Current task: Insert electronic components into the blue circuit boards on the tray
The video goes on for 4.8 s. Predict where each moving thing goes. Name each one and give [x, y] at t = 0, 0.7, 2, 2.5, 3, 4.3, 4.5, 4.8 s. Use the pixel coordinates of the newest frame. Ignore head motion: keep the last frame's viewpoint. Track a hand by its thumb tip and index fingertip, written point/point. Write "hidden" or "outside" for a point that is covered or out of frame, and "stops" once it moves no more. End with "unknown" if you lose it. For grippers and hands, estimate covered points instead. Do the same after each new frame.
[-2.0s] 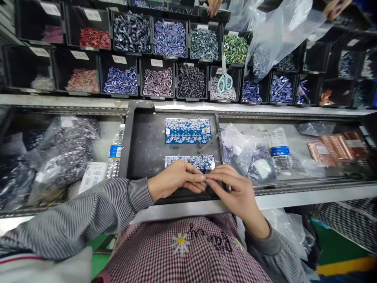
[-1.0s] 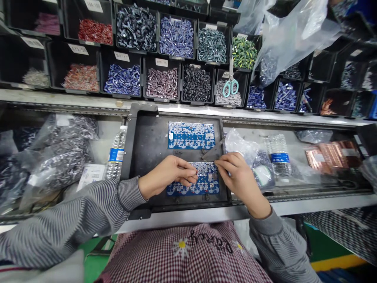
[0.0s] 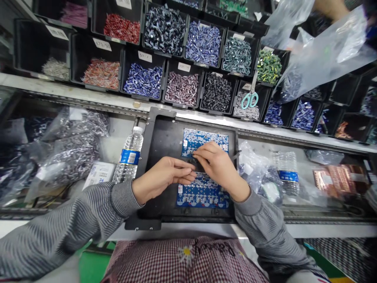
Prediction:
left hand: [195, 171]/[197, 171] [204, 173]/[204, 173] [200, 173]/[201, 179] [208, 173]/[215, 171] [213, 173]/[210, 181] outside [148, 66]/[149, 54] [148, 74]/[148, 70]
right hand: [198, 156]/[192, 157] [211, 155]/[206, 159] [195, 154]/[193, 158] [216, 164]/[213, 167] [222, 156]/[218, 162] [228, 153]/[221, 148] [240, 148]/[233, 143] [242, 135]/[237, 136]

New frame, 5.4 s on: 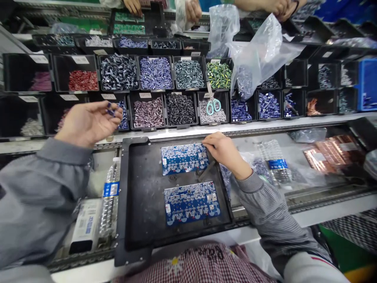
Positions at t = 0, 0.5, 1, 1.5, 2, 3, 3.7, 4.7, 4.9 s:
handful of small blue capacitors: [111, 110] [138, 163] [170, 225] [157, 220] [160, 225] [166, 234] hidden hidden hidden
left hand: [111, 106]/[113, 104] [177, 203]/[182, 198] [184, 218]/[185, 223] [169, 209]/[172, 212] [169, 225]/[173, 221] [182, 223]/[183, 226] [196, 226]/[200, 221] [191, 217]/[195, 206] [179, 202]/[185, 196]
right hand: [206, 144]/[200, 146] [204, 144]/[201, 146] [190, 223]/[187, 220] [186, 227]/[181, 231] [186, 228]/[177, 231] [202, 225]/[192, 225] [217, 227]/[210, 226] [200, 222]/[194, 218] [186, 194]/[180, 195]

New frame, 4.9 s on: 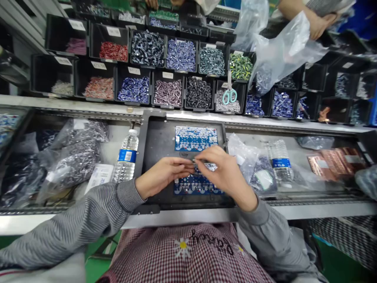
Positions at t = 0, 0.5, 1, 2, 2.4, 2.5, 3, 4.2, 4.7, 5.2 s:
left hand: [189, 169]/[195, 165] [180, 156]/[183, 158] [186, 161]/[191, 156] [180, 134]/[181, 136] [173, 89]/[174, 85] [177, 87]/[175, 85] [175, 80]/[178, 81] [206, 135]/[211, 134] [205, 130]/[208, 130] [208, 128]/[207, 134]
right hand: [198, 161]/[192, 162] [189, 145]/[183, 147] [196, 146]/[192, 148] [201, 150]/[196, 149] [218, 143]/[212, 143] [221, 140]/[214, 140] [216, 143]/[211, 140] [214, 127]/[210, 128] [212, 128]/[208, 128] [216, 128]/[214, 130]

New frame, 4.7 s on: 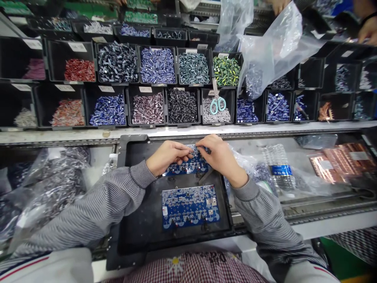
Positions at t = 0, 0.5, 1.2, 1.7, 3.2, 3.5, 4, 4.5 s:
left hand: [191, 153]/[195, 153] [194, 151]/[194, 158] [197, 156]/[202, 160] [191, 203]/[198, 195] unknown
right hand: [199, 148]/[195, 149] [205, 147]/[202, 150] [199, 159]/[195, 159] [211, 197]/[208, 200] [217, 191]/[212, 192] [214, 196]/[208, 194] [212, 197]/[207, 197] [216, 195]/[207, 194]

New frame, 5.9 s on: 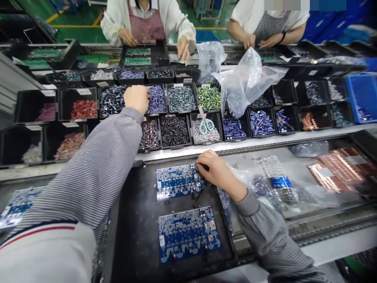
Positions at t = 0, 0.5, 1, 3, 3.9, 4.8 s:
left hand: [154, 95]/[154, 93] [188, 153]/[190, 152] [190, 169]/[193, 169] unknown
right hand: [200, 164]/[195, 168] [198, 166]/[195, 171] [196, 167]/[193, 169] [210, 213]/[204, 213] [167, 253]/[161, 252] [166, 261]/[159, 267]

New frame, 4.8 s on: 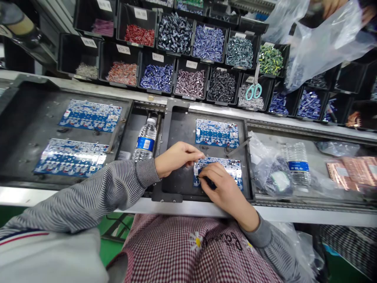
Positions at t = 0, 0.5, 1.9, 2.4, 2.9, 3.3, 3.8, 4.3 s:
black tray with two blue circuit boards: [206, 153] [206, 153] [205, 153] [333, 167] stops
black tray with two blue circuit boards: [64, 135] [64, 135] [64, 135] [64, 135] [160, 150] [199, 157] stops
left hand: [205, 155]/[208, 160] [204, 156]/[210, 149] [128, 53]/[126, 59] unknown
right hand: [203, 178]/[198, 180] [209, 162]/[203, 155] [152, 177]/[158, 170] [250, 157]/[248, 165] [219, 165]/[222, 161] [237, 157]/[232, 155] [215, 153]/[209, 153] [201, 154]/[197, 158]

